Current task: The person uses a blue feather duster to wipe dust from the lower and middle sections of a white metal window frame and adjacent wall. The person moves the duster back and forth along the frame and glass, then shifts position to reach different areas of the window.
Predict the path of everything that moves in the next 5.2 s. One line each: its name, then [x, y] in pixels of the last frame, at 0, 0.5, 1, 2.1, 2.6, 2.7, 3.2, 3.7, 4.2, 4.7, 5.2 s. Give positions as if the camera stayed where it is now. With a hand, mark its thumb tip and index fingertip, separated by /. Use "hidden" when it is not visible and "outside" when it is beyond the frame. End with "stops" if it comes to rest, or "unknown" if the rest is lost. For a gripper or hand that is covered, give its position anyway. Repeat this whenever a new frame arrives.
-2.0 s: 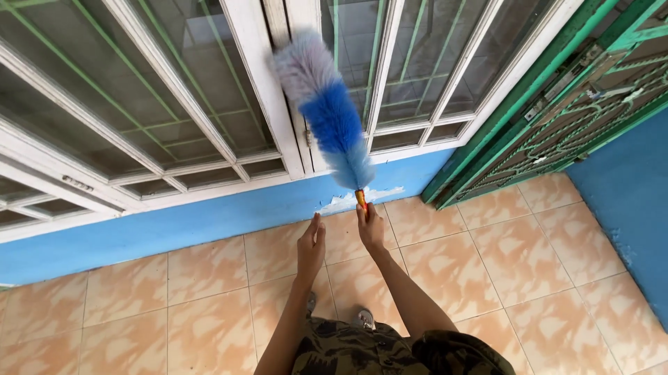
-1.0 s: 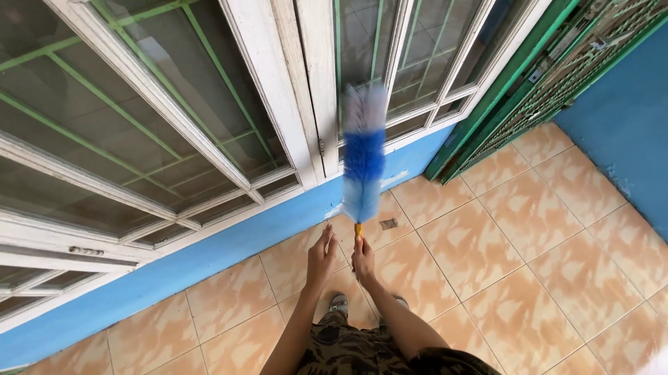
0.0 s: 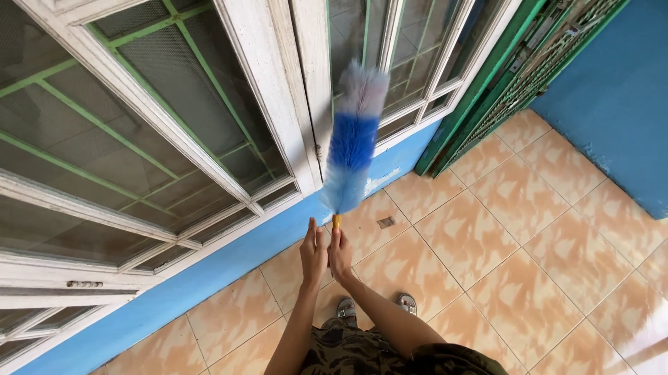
blue feather duster: [353, 143] [380, 97] [349, 152] [346, 184] [351, 180] [350, 186] [368, 177] [387, 158] [401, 140] [410, 136] [455, 49]
left hand: [319, 228]/[312, 218] [318, 233]/[312, 221] [321, 236]/[317, 226] [320, 247]/[316, 240] [316, 249]/[311, 242] [319, 247]/[314, 240] [322, 238]/[317, 232] [329, 231]/[325, 224] [338, 218]/[334, 213] [365, 182]/[360, 176] [376, 150]/[372, 145]
right hand: [336, 228]/[326, 238] [345, 188]/[336, 192] [340, 236]/[329, 250] [350, 239]/[336, 252] [341, 241]/[328, 254] [341, 237]/[328, 248] [353, 222]/[340, 235] [365, 209]/[351, 220] [373, 191]/[359, 202] [391, 161]/[377, 172] [403, 124]/[386, 135]

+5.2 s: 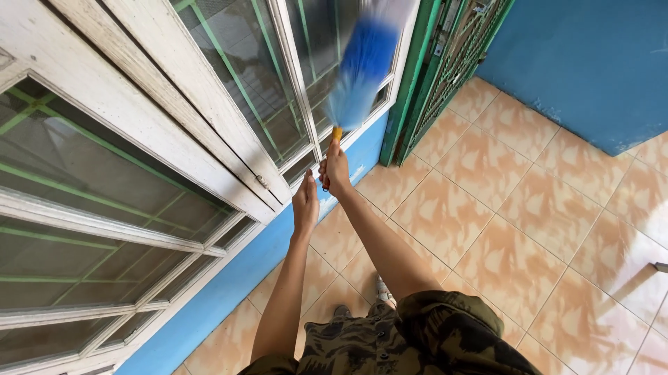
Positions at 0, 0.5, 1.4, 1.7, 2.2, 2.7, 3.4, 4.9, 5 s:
blue feather duster: [367, 54] outside [341, 58] outside [310, 56] [254, 43] [173, 69] [133, 54] [148, 63]
left hand: [311, 177]/[309, 170] [308, 157]/[306, 149] [317, 165]/[313, 156] [322, 168]/[317, 159] [321, 176]/[315, 167] [303, 199]/[296, 190] [273, 227]/[264, 217] [258, 221]/[247, 204] [256, 225]/[246, 210]
right hand: [337, 139]/[324, 152] [321, 100]/[316, 108] [341, 158]/[335, 163] [329, 115]/[329, 120] [339, 159]/[338, 167] [324, 137]/[328, 138] [260, 169]/[263, 167] [176, 110]/[178, 115] [214, 152]/[218, 148]

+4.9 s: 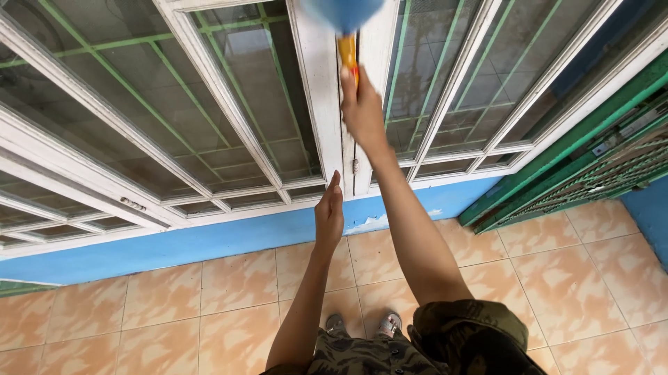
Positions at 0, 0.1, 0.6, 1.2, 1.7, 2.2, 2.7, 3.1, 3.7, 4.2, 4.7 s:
blue feather duster: [343, 16] [344, 27] [354, 25] [354, 55] [348, 49] [354, 25] [351, 28] [345, 3] [353, 84] [358, 124] [356, 122]
left hand: [337, 190]/[336, 173] [334, 192]/[333, 177] [341, 167]/[340, 149] [338, 128]/[334, 106] [338, 95]/[332, 68] [342, 101]/[337, 74] [332, 117]/[328, 95] [337, 121]/[332, 96] [348, 122]/[341, 95] [323, 167]/[318, 151] [329, 206]/[325, 192]
right hand: [344, 70]/[339, 75] [343, 118]/[345, 117] [351, 80]/[354, 80] [352, 104]/[351, 113] [350, 126]/[349, 130] [350, 47]/[352, 63] [355, 137]/[356, 143] [345, 64]/[347, 69] outside/[353, 22] [362, 204]/[365, 208] [359, 203]/[360, 211]

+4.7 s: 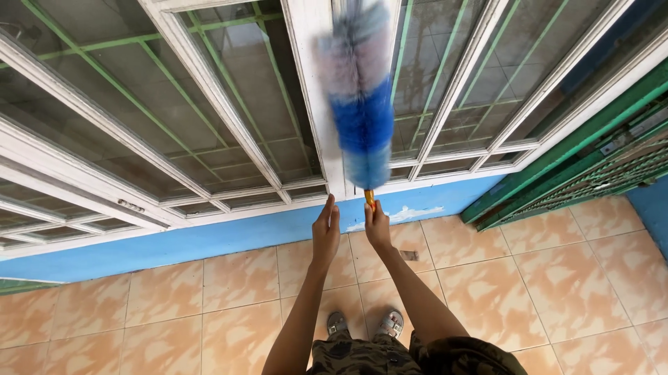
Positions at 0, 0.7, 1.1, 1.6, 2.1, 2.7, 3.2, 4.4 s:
blue feather duster: [362, 121] [359, 138] [374, 162] [381, 176] [388, 198] [394, 176] [398, 190] [296, 114]
left hand: [336, 209]/[331, 195] [358, 220]/[349, 210] [407, 234]/[394, 226] [428, 234]/[412, 224] [431, 247]/[415, 236] [436, 240]/[418, 232] [448, 241]/[427, 234] [388, 240]/[369, 233]
right hand: [365, 204]/[367, 212] [400, 208]/[404, 212] [436, 214]/[442, 216] [446, 223]/[451, 224] [455, 231]/[464, 231] [461, 209]/[467, 209] [457, 198]/[460, 192] [389, 149]/[394, 143]

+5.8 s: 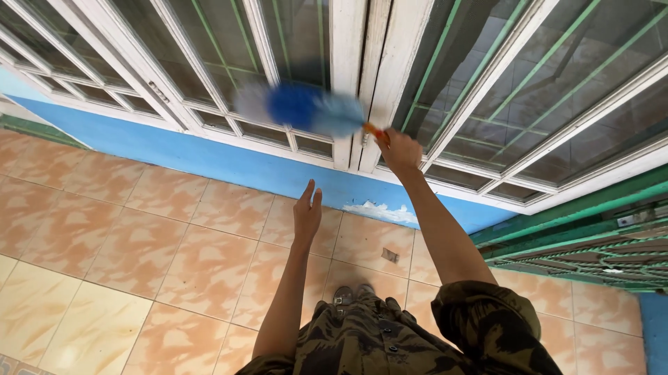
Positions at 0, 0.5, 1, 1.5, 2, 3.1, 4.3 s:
blue feather duster: [300, 107] [287, 101] [329, 13] [259, 76] [229, 83] [235, 133] outside
left hand: [319, 189]/[312, 179] [326, 176]/[319, 167] [328, 175]/[317, 165] [309, 181]/[300, 174] [249, 165]/[243, 157] [190, 155]/[189, 149] [162, 140]/[162, 131]
right hand: [377, 141]/[385, 138] [369, 124]/[376, 118] [356, 57]/[363, 51] [346, 99]/[358, 101] [306, 116]/[317, 120] [285, 139]/[296, 140] outside/[176, 5]

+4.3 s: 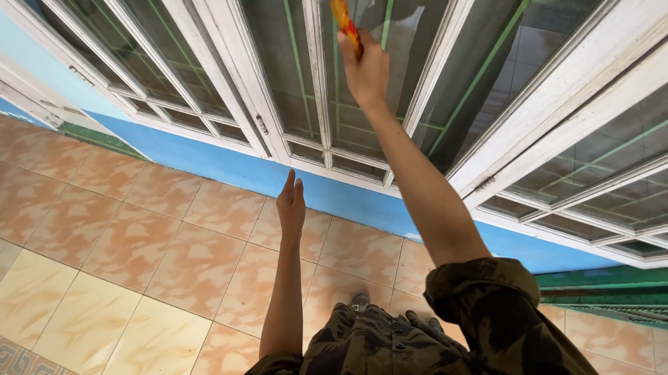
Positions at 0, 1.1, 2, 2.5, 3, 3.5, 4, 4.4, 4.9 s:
blue feather duster: [343, 19] [292, 48] [303, 162] [294, 159] [288, 143] [302, 140] [328, 155] [334, 157] [361, 177]
left hand: [297, 181]/[290, 169] [303, 197]/[297, 188] [307, 206]/[301, 199] [309, 212]/[304, 206] [309, 217]/[304, 212] [320, 216]/[315, 210] [342, 218]/[335, 210] [363, 214]/[353, 205] [378, 220]/[367, 210]
right hand: [339, 35]/[345, 51] [346, 119]/[354, 117] [351, 182]/[361, 187] [343, 189]/[351, 195] [345, 183]/[350, 185] [365, 185]/[370, 184] [393, 192]/[401, 194] [401, 183]/[407, 179] [426, 192]/[431, 188]

